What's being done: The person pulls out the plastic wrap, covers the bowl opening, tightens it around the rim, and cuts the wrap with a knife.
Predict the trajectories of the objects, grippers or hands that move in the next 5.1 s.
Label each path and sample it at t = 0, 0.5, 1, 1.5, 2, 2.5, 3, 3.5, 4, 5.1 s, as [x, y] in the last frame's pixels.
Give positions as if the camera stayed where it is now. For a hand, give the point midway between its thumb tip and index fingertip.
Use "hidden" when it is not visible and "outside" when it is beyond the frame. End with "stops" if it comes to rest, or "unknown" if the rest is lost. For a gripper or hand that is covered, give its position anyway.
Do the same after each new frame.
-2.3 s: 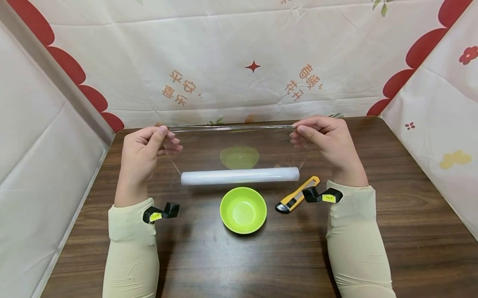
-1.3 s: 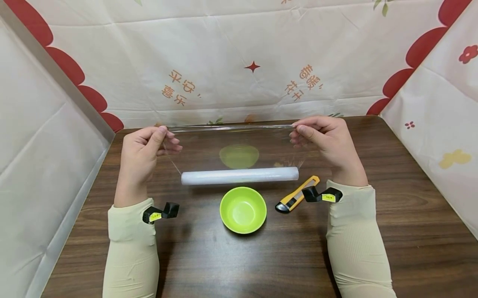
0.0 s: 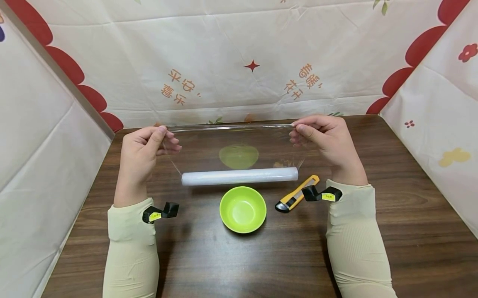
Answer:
roll of clear plastic wrap: [240, 176] [239, 178] [239, 176] [239, 177] [238, 188] [239, 191] [239, 187] [238, 182] [238, 176] [237, 175]
lime green bowl: [243, 209] [243, 209] [243, 209] [243, 209] [243, 209] [243, 209] [243, 209] [241, 206] [237, 197] [234, 191]
right hand: [303, 127] [303, 129] [303, 127] [301, 129] [303, 153] [306, 209] [285, 239] [272, 207] [266, 205] [262, 198]

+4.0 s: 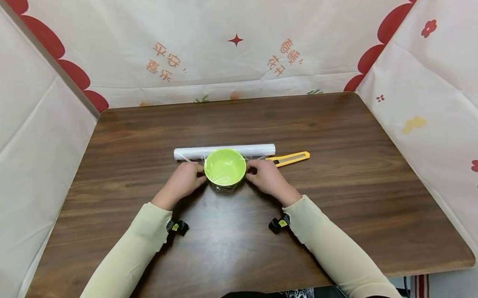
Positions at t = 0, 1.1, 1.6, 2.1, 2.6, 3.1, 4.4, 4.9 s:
roll of clear plastic wrap: [225, 150] [224, 148] [222, 150] [223, 151] [224, 151] [231, 157] [241, 165] [241, 166]
lime green bowl: [225, 168] [221, 162] [217, 168] [217, 168] [216, 168] [211, 166] stops
left hand: [214, 179] [212, 167] [210, 168] [199, 161] [205, 161] [204, 152] [209, 144] [206, 146]
right hand: [252, 175] [248, 168] [243, 176] [247, 141] [240, 150] [245, 158] [244, 156] [247, 159]

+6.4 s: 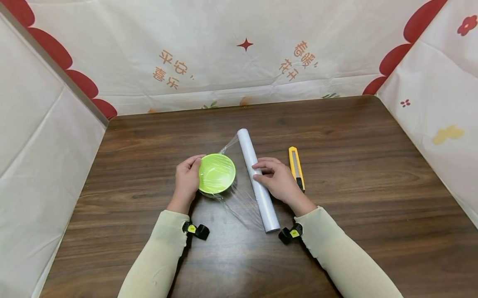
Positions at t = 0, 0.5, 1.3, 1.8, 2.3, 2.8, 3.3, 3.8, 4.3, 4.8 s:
roll of clear plastic wrap: [257, 179] [260, 178] [262, 179] [263, 179] [265, 179] [266, 178] [267, 177] [266, 178] [262, 179] [262, 179]
lime green bowl: [217, 174] [216, 173] [214, 174] [213, 174] [211, 173] [210, 173] [207, 174] stops
left hand: [210, 157] [210, 157] [208, 157] [208, 157] [205, 157] [203, 157] stops
right hand: [260, 172] [263, 171] [264, 173] [265, 170] [266, 173] [268, 172] [269, 172] [268, 172] [288, 157] [307, 179]

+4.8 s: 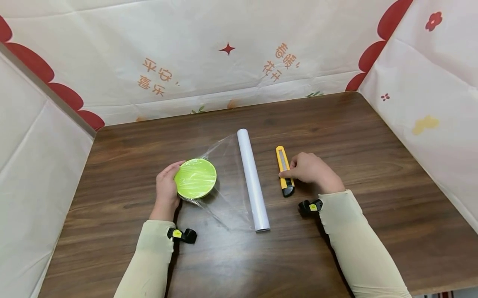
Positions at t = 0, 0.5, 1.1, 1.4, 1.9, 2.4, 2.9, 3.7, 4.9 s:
yellow utility knife: [285, 171] [281, 146] [282, 136] [281, 137] [279, 143] [283, 144] [286, 144] [281, 121] [241, 136]
left hand: [189, 163] [188, 163] [188, 163] [189, 163] [189, 164] [189, 163] [189, 162] [190, 137] [235, 135]
right hand: [295, 176] [290, 148] [292, 142] [293, 144] [292, 148] [296, 150] [296, 150] [286, 116] [249, 133]

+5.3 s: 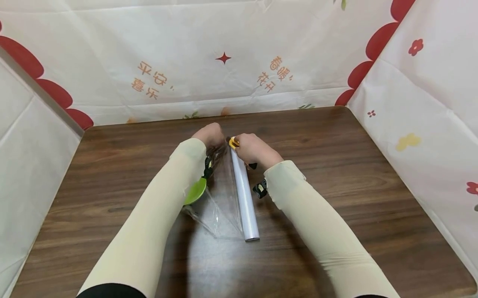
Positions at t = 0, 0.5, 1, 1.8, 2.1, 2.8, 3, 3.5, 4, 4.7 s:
yellow utility knife: [238, 147] [239, 150] [238, 148] [244, 155] [244, 155] [247, 159] [248, 158] [247, 159] [248, 161] [253, 167]
right hand: [242, 143] [243, 146] [242, 144] [246, 148] [245, 147] [249, 151] [249, 149] [247, 149] [249, 154] [252, 159]

